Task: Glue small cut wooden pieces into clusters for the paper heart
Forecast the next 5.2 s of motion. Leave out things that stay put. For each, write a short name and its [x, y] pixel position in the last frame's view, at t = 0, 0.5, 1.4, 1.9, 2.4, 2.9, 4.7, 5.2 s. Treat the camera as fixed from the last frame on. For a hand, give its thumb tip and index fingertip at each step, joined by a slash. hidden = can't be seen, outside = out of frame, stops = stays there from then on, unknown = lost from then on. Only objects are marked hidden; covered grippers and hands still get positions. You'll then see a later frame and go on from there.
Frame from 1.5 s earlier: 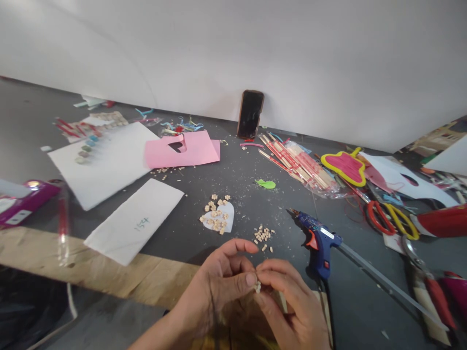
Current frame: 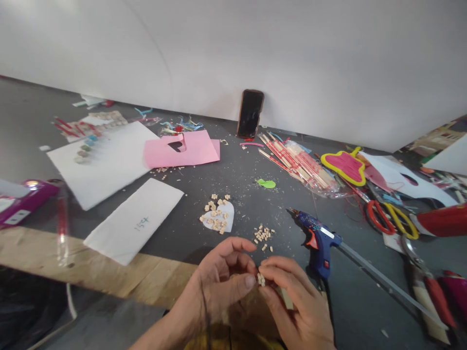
small cluster of glued wooden pieces: [260, 279] [259, 284] [258, 262] [245, 254] [249, 257] stops
left hand: [260, 273]/[255, 250] [260, 273]/[253, 247] [197, 227]/[199, 220] [204, 239]/[214, 243] [227, 243]/[231, 257] [252, 235]/[257, 238] [253, 253]/[254, 255] [252, 252]/[254, 253]
right hand: [266, 286]/[259, 273] [265, 286]/[257, 275] [264, 268]/[259, 256] [246, 255]/[246, 247] [270, 270]/[267, 251] [347, 281]/[344, 263] unknown

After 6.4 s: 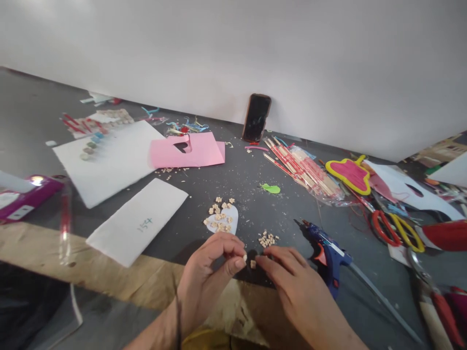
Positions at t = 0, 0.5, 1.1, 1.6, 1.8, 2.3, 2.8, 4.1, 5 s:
small cluster of glued wooden pieces: [253, 263] [268, 264] [273, 280] [274, 284] [274, 284] [275, 286] [273, 289] [253, 266] [253, 266]
small cut wooden piece: [244, 257] [248, 264] [267, 277] hidden hidden hidden hidden hidden hidden
left hand: [242, 255]/[244, 259] [245, 261]/[247, 267] [267, 271]/[267, 277] [269, 276]/[270, 283] [268, 275]/[270, 283] [271, 279]/[269, 288] [270, 278]/[267, 291] [239, 251]/[248, 252] [266, 242]/[265, 250]
right hand: [281, 271]/[258, 260] [266, 264]/[260, 263] [275, 282]/[268, 281] [277, 287]/[269, 283] [279, 289]/[270, 281] [277, 291]/[270, 280] [274, 293]/[268, 283] [262, 270]/[259, 258] [323, 271]/[335, 260]

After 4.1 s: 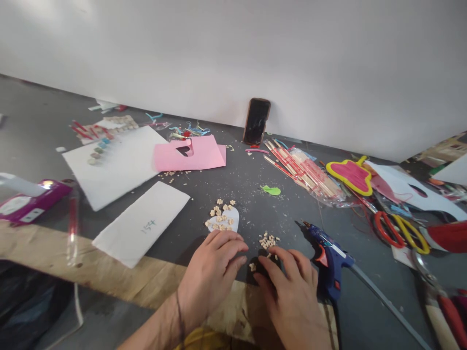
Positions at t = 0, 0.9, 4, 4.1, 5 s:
blue hot glue gun: [331, 254] [331, 254] [347, 246] [342, 242] [338, 247]
small cut wooden piece: hidden hidden [247, 253] [245, 255] [248, 266]
left hand: [240, 252]/[248, 253] [266, 242]/[266, 251] [243, 253]/[244, 254] [240, 255]/[242, 256] [241, 264]/[248, 271]
right hand: [263, 271]/[259, 259] [324, 272]/[336, 261] [353, 257]/[343, 259] [352, 258]/[349, 267] [260, 276]/[254, 270]

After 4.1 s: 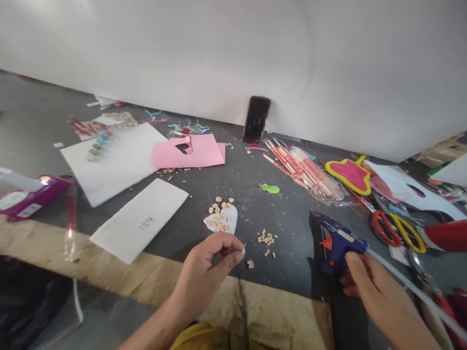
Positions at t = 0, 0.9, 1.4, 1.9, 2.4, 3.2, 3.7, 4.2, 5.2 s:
small cluster of glued wooden pieces: [250, 263] [253, 268] [263, 279] [271, 282] [269, 287] [271, 289] [270, 290] [271, 293] [271, 299]
small cut wooden piece: [243, 252] [246, 263] hidden hidden hidden hidden hidden hidden hidden
left hand: [238, 252]/[240, 253] [239, 261]/[246, 268] [248, 272]/[262, 285] [252, 280]/[263, 277] [264, 284]/[262, 275] [275, 286]/[263, 293] [273, 289]/[267, 291] [273, 296]/[267, 291] [276, 295]/[269, 300]
right hand: [349, 256]/[346, 265] [257, 273]/[251, 267] [267, 282]/[259, 278] [276, 288]/[267, 280] [275, 295]/[267, 283] [274, 294]/[269, 282] [274, 296]/[267, 282] [274, 298]/[268, 287] [274, 305]/[267, 293]

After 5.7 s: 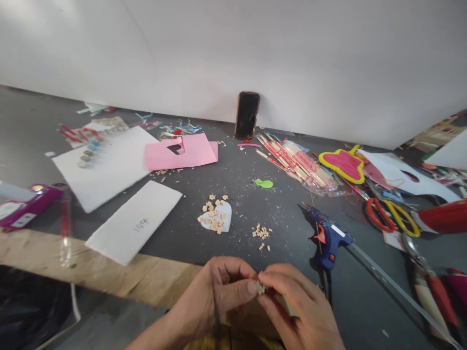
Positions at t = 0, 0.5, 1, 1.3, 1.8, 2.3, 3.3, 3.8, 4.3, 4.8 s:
small cluster of glued wooden pieces: [261, 289] [260, 289] [258, 289] [261, 329] outside [258, 296] [259, 239] [251, 247] [358, 204] [234, 237]
left hand: [262, 282]/[257, 290] [261, 285]/[256, 292] [258, 291]/[252, 291] [265, 336]/[259, 327] outside [267, 303]/[260, 292] [260, 234]/[259, 245] [254, 241]/[249, 256] [204, 201]/[209, 197] [234, 231]/[239, 248]
right hand: [265, 292]/[259, 281] [263, 292]/[254, 281] [266, 304]/[264, 270] [267, 340]/[270, 289] outside outside/[393, 347] [263, 241]/[254, 235] [255, 250]/[247, 244] [327, 213]/[330, 205] [243, 240]/[235, 232]

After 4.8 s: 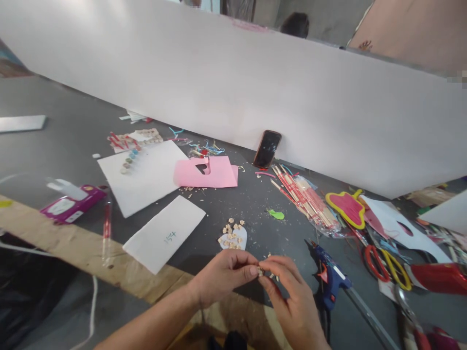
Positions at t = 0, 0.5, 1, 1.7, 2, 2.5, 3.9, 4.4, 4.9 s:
small cluster of glued wooden pieces: [260, 271] [271, 286] [280, 322] [265, 287] [266, 284] [249, 233] hidden hidden hidden
left hand: [265, 268]/[263, 281] [278, 292]/[270, 291] [277, 325]/[278, 322] [267, 287]/[267, 291] [268, 283]/[266, 294] [222, 236]/[229, 228] [332, 231]/[327, 217] [284, 182]/[317, 178] [287, 203]/[304, 202]
right hand: [266, 275]/[261, 266] [278, 295]/[273, 281] [291, 337]/[286, 340] [310, 277]/[307, 269] [268, 290]/[264, 279] [252, 234]/[250, 232] [426, 280]/[357, 227] [324, 243]/[331, 210] [295, 265]/[285, 241]

